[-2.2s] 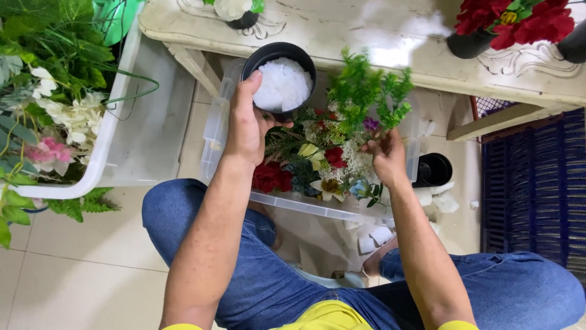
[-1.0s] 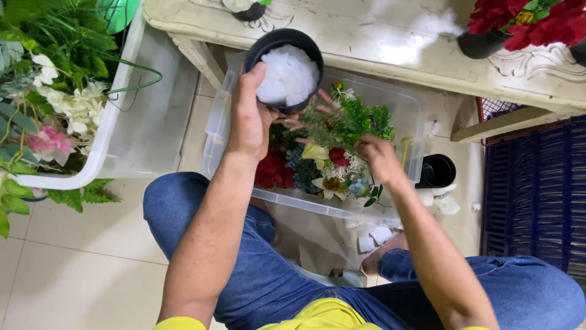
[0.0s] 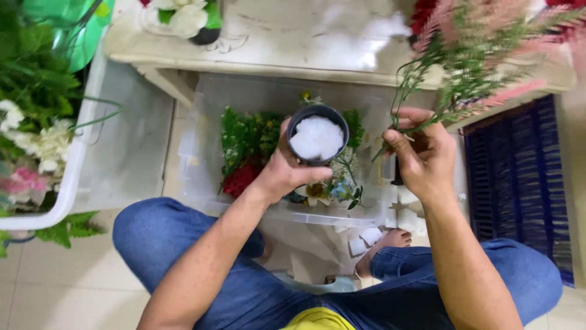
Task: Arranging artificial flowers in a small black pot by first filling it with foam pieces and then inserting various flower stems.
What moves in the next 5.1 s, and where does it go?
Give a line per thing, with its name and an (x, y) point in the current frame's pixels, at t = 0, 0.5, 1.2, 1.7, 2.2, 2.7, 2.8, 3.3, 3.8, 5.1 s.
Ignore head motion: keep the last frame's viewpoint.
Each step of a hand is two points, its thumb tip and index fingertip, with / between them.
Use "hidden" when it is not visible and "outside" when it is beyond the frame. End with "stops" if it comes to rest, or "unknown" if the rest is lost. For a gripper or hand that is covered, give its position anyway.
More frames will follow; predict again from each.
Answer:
small black pot filled with white foam: (318, 136) (351, 168) (354, 173) (350, 175) (350, 175) (346, 171) (345, 171) (341, 166) (342, 159) (334, 158)
pink spiky flower stem: (462, 60) (484, 78) (440, 69) (411, 69) (393, 70) (393, 66) (391, 67) (384, 69) (395, 61) (370, 73)
left hand: (335, 177)/(312, 115) (351, 202)/(346, 141) (360, 215)/(357, 155) (361, 210)/(350, 164) (362, 208)/(349, 165) (363, 202)/(347, 161) (362, 202)/(345, 160) (364, 196)/(345, 160) (363, 193)/(343, 152) (354, 194)/(337, 153)
right hand: (389, 133)/(398, 112) (398, 126)/(393, 115) (383, 125)/(373, 120) (370, 125)/(363, 123) (361, 127)/(353, 133) (352, 130)/(343, 138) (350, 133)/(342, 142) (342, 135)/(337, 142) (347, 134)/(341, 129) (336, 139)/(342, 139)

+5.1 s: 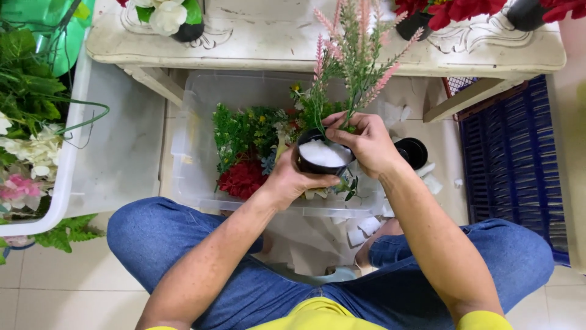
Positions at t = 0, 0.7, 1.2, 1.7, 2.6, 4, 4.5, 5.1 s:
small black pot filled with white foam: (324, 153) (324, 151) (323, 147) (286, 117) (238, 94) (233, 93) (232, 90) (220, 80)
pink spiky flower stem: (354, 66) (356, 64) (357, 56) (288, 30) (223, 35) (215, 32) (213, 31) (199, 18)
left hand: (345, 187)/(327, 148) (341, 183)/(327, 146) (340, 181)/(322, 142) (314, 149)/(292, 113) (273, 124)/(238, 86) (268, 121)/(233, 84) (263, 118)/(232, 79) (252, 111)/(218, 66)
right hand: (325, 134)/(330, 133) (326, 131)/(330, 130) (328, 126)/(332, 120) (342, 135)/(337, 139) (260, 189)/(267, 192) (326, 129)/(329, 121) (290, 134)/(292, 126) (263, 137)/(268, 117)

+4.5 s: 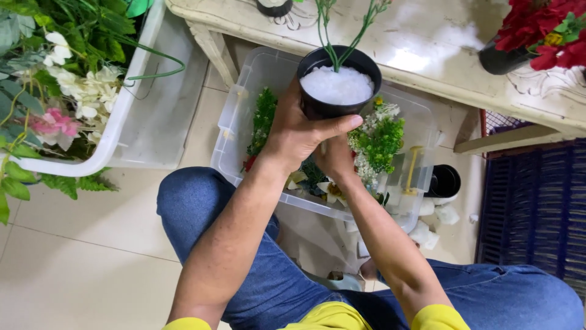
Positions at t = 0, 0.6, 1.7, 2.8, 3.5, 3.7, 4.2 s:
small black pot filled with white foam: (339, 83) (333, 70) (372, 119) (384, 134) (385, 141) stops
pink spiky flower stem: (346, 16) outside (404, 10) (385, 22) (396, 22) (395, 22) (383, 32)
light green small-leaved branching sprig: hidden hidden (440, 117) (411, 133) (510, 75) (537, 69) (582, 89)
left hand: (367, 121)/(339, 71) (361, 112)/(331, 54) (401, 163)/(374, 97) (402, 178)/(379, 117) (407, 182)/(383, 124) (405, 185)/(381, 124) (391, 185)/(381, 116)
right hand: (342, 136)/(347, 129) (311, 132)/(323, 113) (409, 167)/(466, 127) (430, 167)/(430, 153) (476, 166)/(503, 159) (485, 163)/(512, 159) (475, 150)/(486, 135)

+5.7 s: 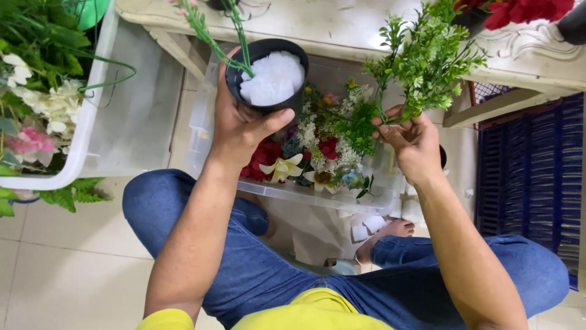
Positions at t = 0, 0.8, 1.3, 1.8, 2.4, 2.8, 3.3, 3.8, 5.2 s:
small black pot filled with white foam: (268, 78) (251, 68) (252, 64) (253, 64) (322, 124) (330, 124) (325, 129) (336, 142) (327, 141)
pink spiky flower stem: (212, 23) (196, 11) outside outside outside (276, 4) (266, 7) (275, 16) (278, 21)
pale pink spiky flower stem: hidden hidden hidden hidden (391, 87) (400, 100) (394, 83) (385, 80) (350, 89)
left hand: (287, 118)/(249, 50) (274, 110)/(231, 43) (274, 106)/(232, 35) (276, 106)/(239, 41) (336, 163)/(316, 79) (342, 164)/(320, 89) (337, 166)/(318, 89) (344, 187)/(344, 103) (334, 188)/(334, 97)
right hand: (384, 130)/(389, 115) (298, 152)/(288, 143) (270, 131)/(263, 115) (287, 114)/(286, 92) (356, 141)/(413, 72) (362, 151)/(374, 130) (376, 148)/(387, 114) (392, 135)/(398, 121) (383, 140)/(372, 136)

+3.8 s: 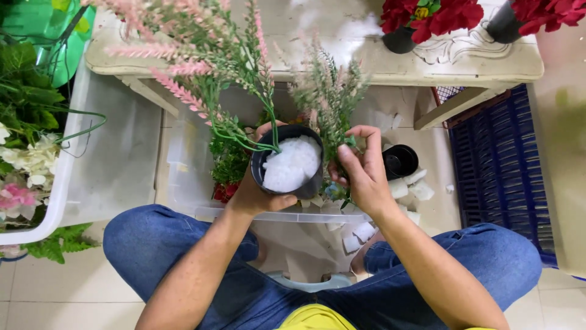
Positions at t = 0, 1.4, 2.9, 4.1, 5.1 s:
small black pot filled with white foam: (288, 161) (280, 162) (253, 133) (233, 133) (208, 128)
pink spiky flower stem: (212, 62) (215, 66) (170, 82) (168, 84) (140, 84)
pale pink spiky flower stem: (330, 99) (303, 110) (418, 70) hidden hidden
bright green bushy sprig: (331, 136) (331, 136) (331, 136) (334, 134) (298, 105)
left hand: (301, 202)/(292, 126) (292, 204)/(281, 121) (295, 163)/(243, 112) (262, 163)/(211, 115) (245, 159)/(181, 111)
right hand: (344, 147)/(349, 133) (341, 152)/(331, 150) (367, 125)/(375, 118) (333, 167)/(338, 154) (311, 135)/(336, 98)

